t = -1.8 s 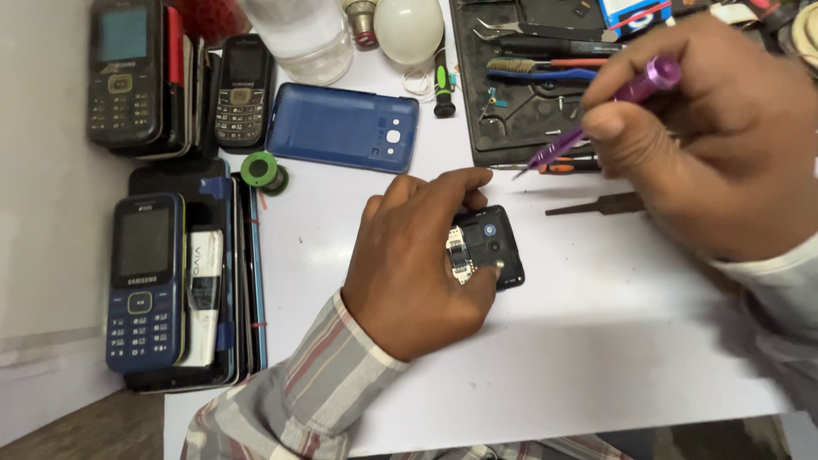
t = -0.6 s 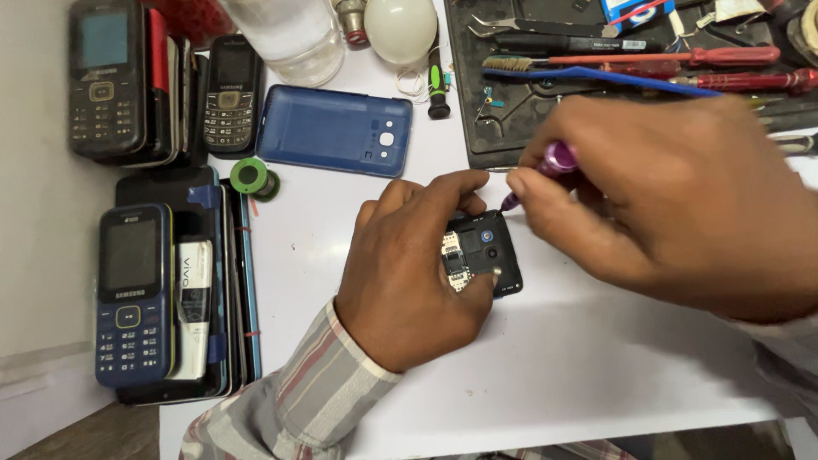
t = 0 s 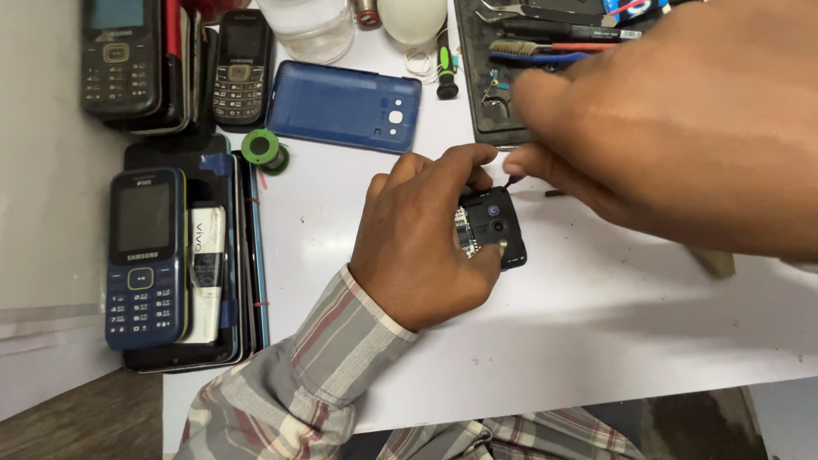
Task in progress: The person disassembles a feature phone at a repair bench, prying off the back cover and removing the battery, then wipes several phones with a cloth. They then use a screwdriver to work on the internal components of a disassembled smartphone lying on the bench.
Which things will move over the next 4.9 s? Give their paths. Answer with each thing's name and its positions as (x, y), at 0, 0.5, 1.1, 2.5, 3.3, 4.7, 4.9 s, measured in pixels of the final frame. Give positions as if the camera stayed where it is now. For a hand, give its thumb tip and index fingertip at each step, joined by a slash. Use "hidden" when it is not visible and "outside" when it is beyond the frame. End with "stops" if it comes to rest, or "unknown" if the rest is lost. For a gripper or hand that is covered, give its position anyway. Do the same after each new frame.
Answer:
purple precision screwdriver: (514, 179) hidden hidden (609, 77) (570, 137) (565, 179) (551, 158)
black smartphone without back cover: (463, 235) (463, 235) (463, 235) (481, 242) (521, 238) stops
left hand: (482, 250)/(487, 155) (480, 259)/(479, 175) (474, 263)/(477, 174) (502, 290)/(518, 170) (476, 284)/(454, 161) (458, 288)/(440, 166) (464, 282)/(451, 157)
right hand: (554, 166)/(591, 134) (544, 191)/(521, 147) (534, 183)/(520, 151) (623, 95)/(623, 54) (556, 133)/(573, 123) (556, 198)/(543, 188) (547, 172)/(553, 125)

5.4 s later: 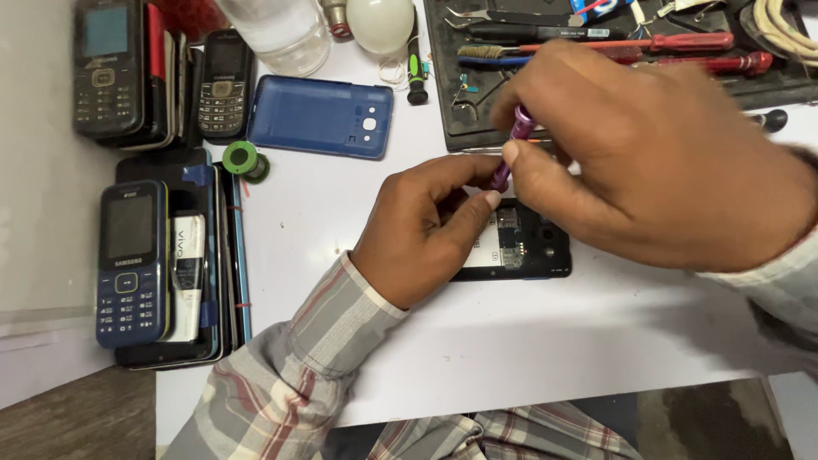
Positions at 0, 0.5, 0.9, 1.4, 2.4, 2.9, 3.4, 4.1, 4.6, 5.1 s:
purple precision screwdriver: (510, 153) (513, 172) (505, 188) hidden hidden hidden hidden hidden (530, 150) (531, 155)
left hand: (490, 201)/(502, 171) (479, 177)/(502, 150) (472, 186)/(495, 159) (445, 200)/(463, 159) (474, 188)/(474, 165) (469, 194)/(472, 171) (471, 197)/(478, 179) (503, 186)/(511, 180) (515, 190)/(521, 169) (517, 197)/(518, 176)
right hand: (524, 153)/(522, 116) (534, 165)/(542, 135) (538, 177)/(587, 157) (564, 186)/(565, 180) (534, 199)/(522, 192) (537, 202)/(535, 191) (527, 192)/(527, 182) (464, 128)/(463, 109) (514, 163)/(542, 119) (524, 164)/(513, 154)

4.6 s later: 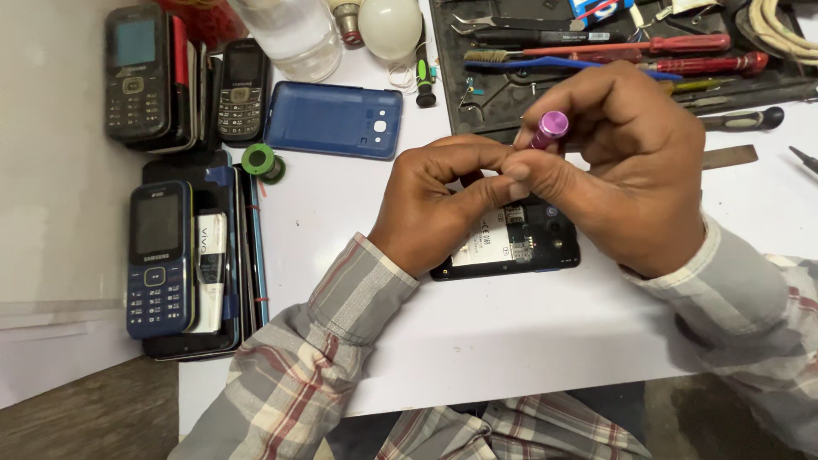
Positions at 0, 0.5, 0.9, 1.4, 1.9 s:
right hand: (520, 161)/(546, 119) (529, 162)/(518, 153) (525, 172)/(549, 134) (533, 163)/(541, 135) (568, 155)/(533, 117)

